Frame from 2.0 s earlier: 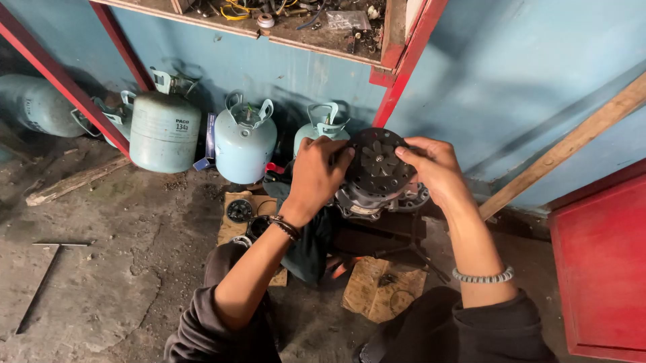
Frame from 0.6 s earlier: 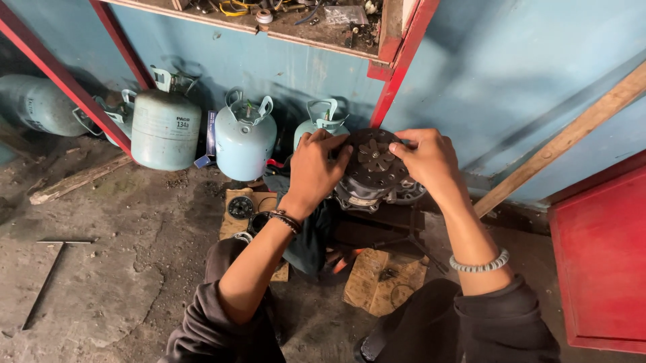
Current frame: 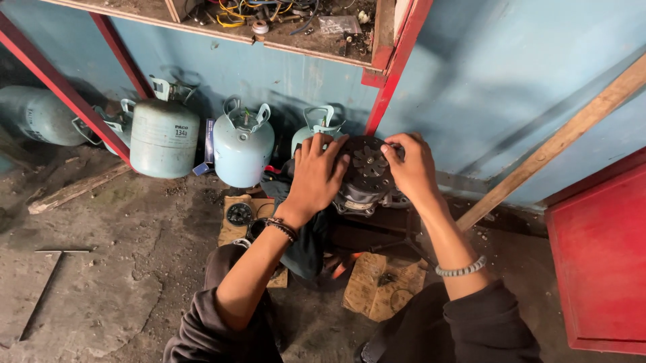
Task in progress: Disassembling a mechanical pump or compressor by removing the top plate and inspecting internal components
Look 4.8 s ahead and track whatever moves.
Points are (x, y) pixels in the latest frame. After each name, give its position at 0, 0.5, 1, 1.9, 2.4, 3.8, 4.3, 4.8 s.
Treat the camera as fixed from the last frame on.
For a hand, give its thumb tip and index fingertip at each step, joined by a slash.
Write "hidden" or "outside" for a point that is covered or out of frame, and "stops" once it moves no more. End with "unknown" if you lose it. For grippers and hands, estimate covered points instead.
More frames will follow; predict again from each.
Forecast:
left hand: (348, 158)/(348, 138) (364, 190)/(349, 136) (367, 200)/(351, 135) (371, 201)/(352, 136) (371, 205)/(355, 134) (339, 158)/(351, 138) stops
right hand: (384, 149)/(386, 144) (382, 146)/(385, 142) (385, 145)/(385, 142) (383, 146)/(384, 141) (386, 147)/(384, 139) (401, 150)/(394, 138) (391, 157)/(390, 139) (390, 158)/(388, 139)

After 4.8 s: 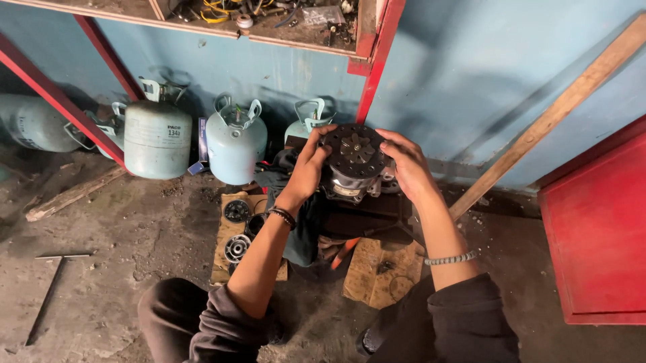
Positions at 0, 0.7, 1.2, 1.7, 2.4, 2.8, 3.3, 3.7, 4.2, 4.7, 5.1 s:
Y-shaped socket wrench: (401, 224) (401, 224) (401, 224) (401, 224) (401, 224) (399, 232) (409, 234) (460, 176) (394, 115) (374, 111) (369, 115)
left hand: (332, 149)/(339, 127) (328, 148)/(333, 124) (355, 168)/(355, 138) (353, 168)/(353, 139) (357, 169)/(354, 142) (359, 168)/(351, 144) (360, 167)/(351, 143) (361, 169)/(352, 144) (364, 170)/(361, 140) stops
right hand: (378, 147)/(375, 129) (387, 142)/(385, 134) (363, 153)/(359, 148) (357, 147)/(362, 150) (394, 238)/(397, 220) (403, 247)/(398, 226) (412, 237)/(407, 229) (462, 170)/(459, 159) (385, 130)/(395, 131) (375, 132)/(392, 132) (376, 137)/(398, 135)

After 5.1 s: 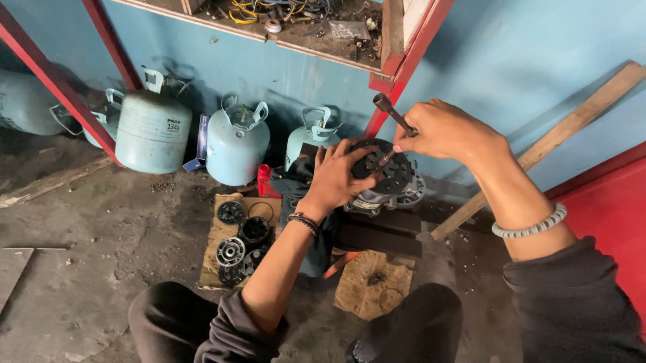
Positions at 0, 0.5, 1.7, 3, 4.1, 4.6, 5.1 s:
black round valve plate with star retainer: (383, 166) (385, 168) (387, 167) (383, 170) (386, 172) (387, 170) (400, 167)
Y-shaped socket wrench: (410, 131) (410, 132) (428, 123) (417, 138) (418, 139) (464, 123) (466, 242)
left hand: (381, 180)/(378, 150) (378, 182)/(377, 151) (383, 184)/(379, 151) (397, 206)/(380, 152) (393, 207)/(378, 150) (392, 208)/(376, 148) (389, 217)/(372, 133)
right hand: (399, 151)/(419, 150) (397, 151)/(410, 149) (413, 144)/(447, 148) (398, 165)/(426, 149) (398, 165)/(422, 154) (431, 135)/(451, 128) (449, 247)/(446, 235)

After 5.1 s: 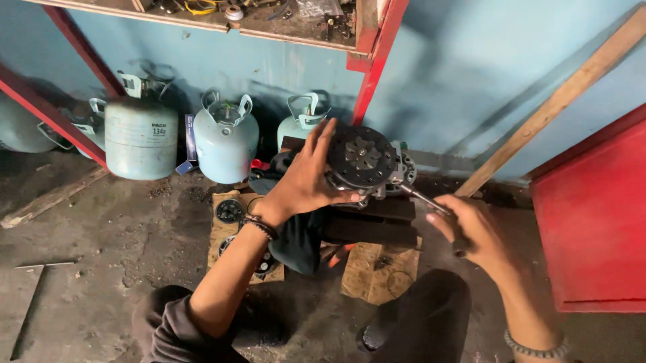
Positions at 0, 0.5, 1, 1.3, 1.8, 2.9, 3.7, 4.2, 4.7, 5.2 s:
Y-shaped socket wrench: (447, 215) (418, 237) (401, 226) (393, 223) (389, 219) (399, 220) stops
silver compressor head with green port caps: (403, 171) (403, 171) (403, 171) (403, 171) (403, 171) (392, 166) (433, 157) (441, 204) (411, 266) (408, 283)
left hand: (361, 201)/(333, 114) (347, 214)/(316, 148) (340, 202)/(313, 155) (340, 204)/(312, 157) (338, 199)/(310, 159) (338, 189)/(310, 151) (330, 183)/(310, 151) (289, 169)/(282, 146) (381, 278)/(363, 216) (385, 284)/(386, 248)
right hand: (432, 222)/(428, 210) (399, 246)/(398, 231) (388, 231)/(390, 212) (387, 227)/(390, 212) (385, 229)/(388, 210) (389, 163)/(396, 166) (435, 162)/(444, 164) (441, 223)/(456, 200) (399, 274)/(419, 244) (391, 288)/(407, 264)

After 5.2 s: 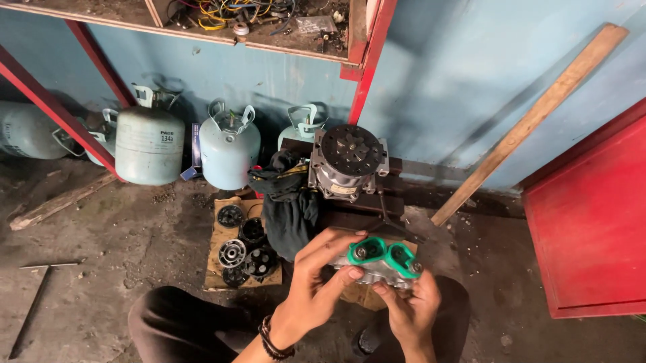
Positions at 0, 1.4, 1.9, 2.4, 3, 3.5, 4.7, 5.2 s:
silver compressor head with green port caps: (378, 264) (356, 283) (348, 290) (350, 282) (325, 278) (304, 281) (323, 300) (331, 291)
left hand: (363, 270)/(366, 239) (333, 247)/(351, 225) (339, 249)/(343, 251) (343, 272)/(346, 260) (323, 276)/(311, 258) (295, 274)/(288, 257) (310, 290)/(308, 290) (327, 307)/(326, 279)
right hand: (378, 287)/(395, 265) (376, 302)/(378, 270) (366, 306)/(371, 271) (367, 300)/(372, 266) (329, 309)/(351, 276) (313, 328)/(320, 312) (315, 343)/(325, 311) (335, 327)/(340, 299)

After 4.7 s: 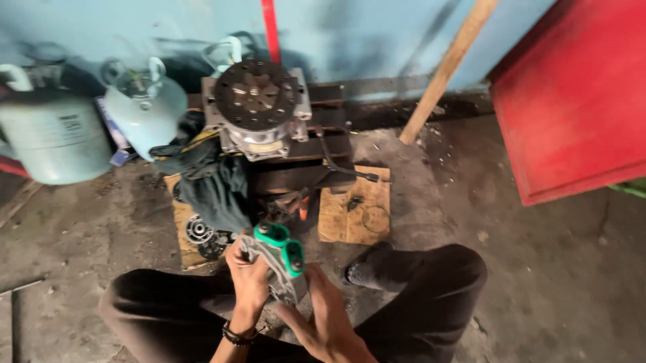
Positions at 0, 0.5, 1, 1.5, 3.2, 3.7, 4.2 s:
silver compressor head with green port caps: (273, 264) (294, 250) (312, 254) (316, 257) hidden (291, 267) (320, 283)
dark cylinder block with pistons: (178, 246) (178, 246) (178, 246) (178, 246) (250, 202) (265, 220) (265, 220)
round silver ribbed housing cover: (199, 229) (199, 229) (199, 229) (199, 229) (199, 229) (184, 185) (175, 184)
left hand: (271, 251)/(268, 251) (291, 263)/(283, 236) (288, 281)/(296, 244) (267, 237)/(268, 229) (259, 224)/(251, 219) (234, 232)/(245, 229) (218, 225)/(219, 226)
right hand: (278, 306)/(284, 271) (304, 280)/(305, 251) (321, 279)/(321, 255) (317, 277)/(320, 261) unknown

